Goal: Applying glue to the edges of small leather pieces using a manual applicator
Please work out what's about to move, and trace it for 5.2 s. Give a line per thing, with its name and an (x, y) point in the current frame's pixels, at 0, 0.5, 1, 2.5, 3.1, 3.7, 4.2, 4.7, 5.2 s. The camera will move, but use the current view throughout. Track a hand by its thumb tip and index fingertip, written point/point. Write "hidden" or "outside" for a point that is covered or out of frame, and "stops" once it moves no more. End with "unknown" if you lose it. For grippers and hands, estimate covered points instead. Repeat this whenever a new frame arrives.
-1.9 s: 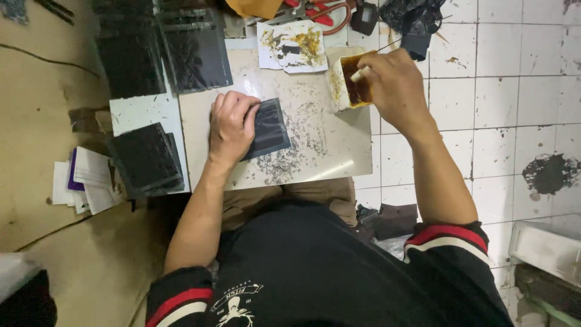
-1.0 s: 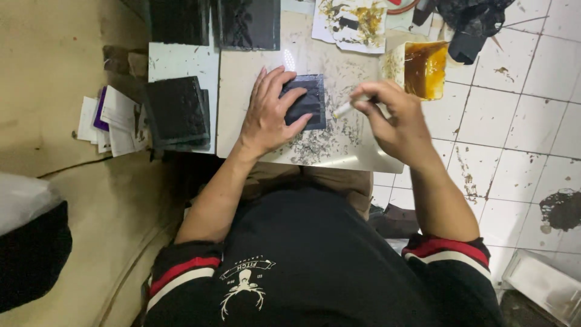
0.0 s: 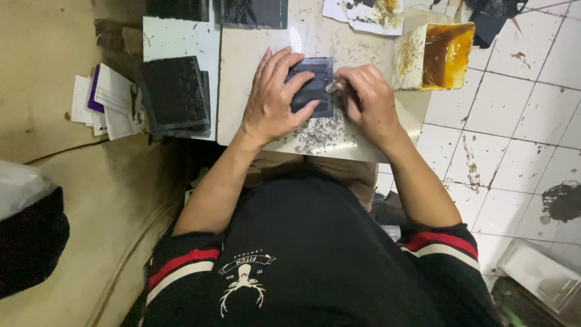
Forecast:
white glue applicator stick: (335, 86) (336, 100) (333, 107) (336, 82) (332, 53) (334, 95) (331, 103) (330, 107) (348, 98)
left hand: (314, 101)/(311, 75) (314, 101)/(311, 76) (314, 100)/(311, 76) (318, 101)/(312, 74) (317, 100)/(311, 74) (315, 102)/(311, 76) (314, 101)/(310, 76) (314, 100)/(308, 65) (310, 95)/(311, 47)
right hand: (341, 90)/(337, 75) (344, 110)/(335, 92) (341, 113)/(330, 102) (345, 84)/(331, 75) (332, 50)/(328, 45) (347, 105)/(336, 90) (343, 113)/(331, 102) (340, 116)/(330, 103) (351, 97)/(347, 86)

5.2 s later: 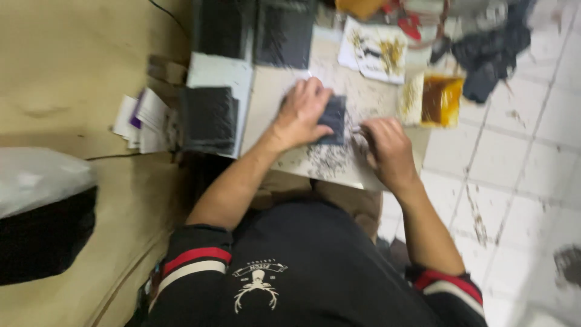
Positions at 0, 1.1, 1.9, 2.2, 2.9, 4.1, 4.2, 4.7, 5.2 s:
white glue applicator stick: (360, 132) (339, 104) (374, 102) (375, 107) (370, 112) stops
black leather card-slot piece: (325, 119) outside outside stops
left hand: (326, 131)/(330, 91) outside (345, 123)/(354, 100) (352, 163)/(362, 132) (332, 158)/(331, 159) (341, 153)/(319, 162) (331, 144)/(311, 157) (306, 130)/(313, 127) (301, 132)/(313, 124)
right hand: (362, 131)/(359, 122) (345, 107)/(344, 101) (381, 109)/(381, 104) (380, 112)/(381, 108) (374, 116)/(373, 111) stops

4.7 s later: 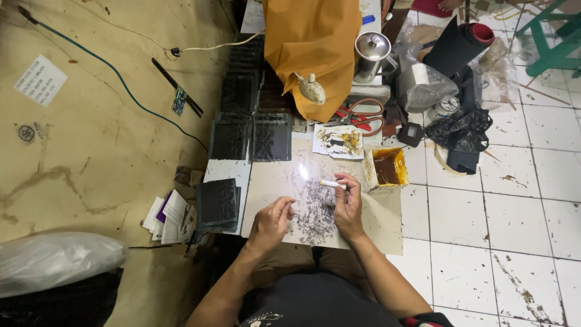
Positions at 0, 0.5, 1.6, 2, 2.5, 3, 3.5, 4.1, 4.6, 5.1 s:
left hand: (289, 206)/(294, 203) (287, 209)/(296, 201) (309, 215)/(306, 219) (285, 203)/(279, 210) (285, 202)/(281, 210) (287, 202)/(283, 210) (285, 201)/(281, 209) (264, 196)/(265, 199) (276, 209)/(279, 211) (274, 213)/(272, 213)

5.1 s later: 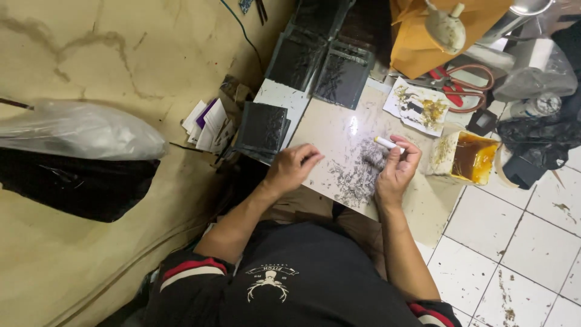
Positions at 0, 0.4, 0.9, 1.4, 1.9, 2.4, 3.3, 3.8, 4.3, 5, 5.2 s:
white glue applicator stick: (389, 144) (394, 140) (392, 143) (404, 148) (409, 150) (404, 152) (474, 158) (463, 153) (463, 150) (468, 171) (534, 171)
black leather card-slot piece: (262, 128) (262, 128) (273, 135) (348, 172) (362, 170) (361, 170) (369, 162) (371, 162) (363, 160) (361, 160) (356, 163)
left hand: (319, 156)/(316, 155) (280, 130)/(278, 100) (285, 123)/(278, 110) (342, 150)/(345, 142) (352, 150)/(353, 138) (362, 159)/(358, 142) (358, 142)/(363, 138) (360, 143)/(363, 137) (361, 155)/(361, 139) (362, 164)/(361, 139) (358, 160)/(358, 137)
right hand: (396, 145)/(397, 143) (399, 142)/(401, 139) (398, 144)/(399, 141) (409, 150)/(409, 148) (417, 152)/(415, 150) (411, 154)/(411, 151) (479, 157)/(478, 152) (463, 151)/(458, 147) (463, 147)/(459, 144) (472, 168)/(466, 159) (552, 172)/(548, 159)

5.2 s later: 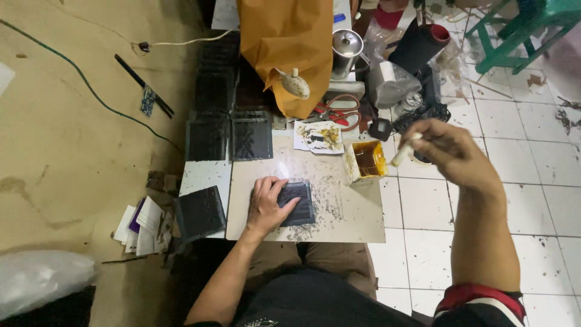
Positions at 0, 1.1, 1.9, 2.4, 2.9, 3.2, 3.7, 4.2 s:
white glue applicator stick: (405, 151) (314, 182) (311, 196) (314, 210) (308, 184) (313, 195) (313, 200) (315, 204)
left hand: (297, 199)/(287, 180) (299, 204)/(293, 190) stops
right hand: (415, 146)/(407, 139) (317, 178)/(314, 176) (312, 191)/(311, 190) (326, 211)/(312, 202) (311, 180)/(308, 177) (314, 189)/(311, 186) (314, 196)/(311, 191) (326, 205)/(313, 194)

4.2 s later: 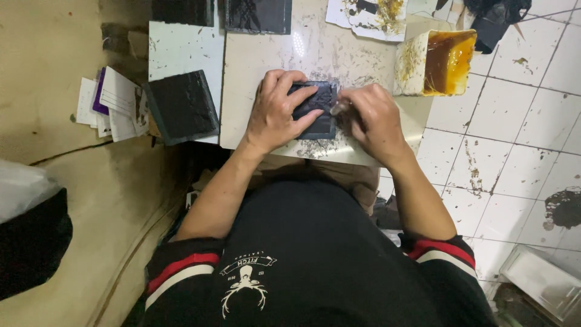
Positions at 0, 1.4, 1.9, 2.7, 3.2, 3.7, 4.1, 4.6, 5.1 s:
white glue applicator stick: (340, 108) (339, 109) (339, 120) (338, 121) (338, 121) (341, 126) (334, 133) (333, 133) (340, 127)
right hand: (352, 111)/(341, 95) (346, 110)/(338, 98) (346, 121)/(338, 110) (345, 127)/(338, 112) (352, 131)/(341, 113) (340, 130)/(337, 116) (334, 132)/(331, 121) (335, 132)/(330, 125) (344, 129)/(337, 118)

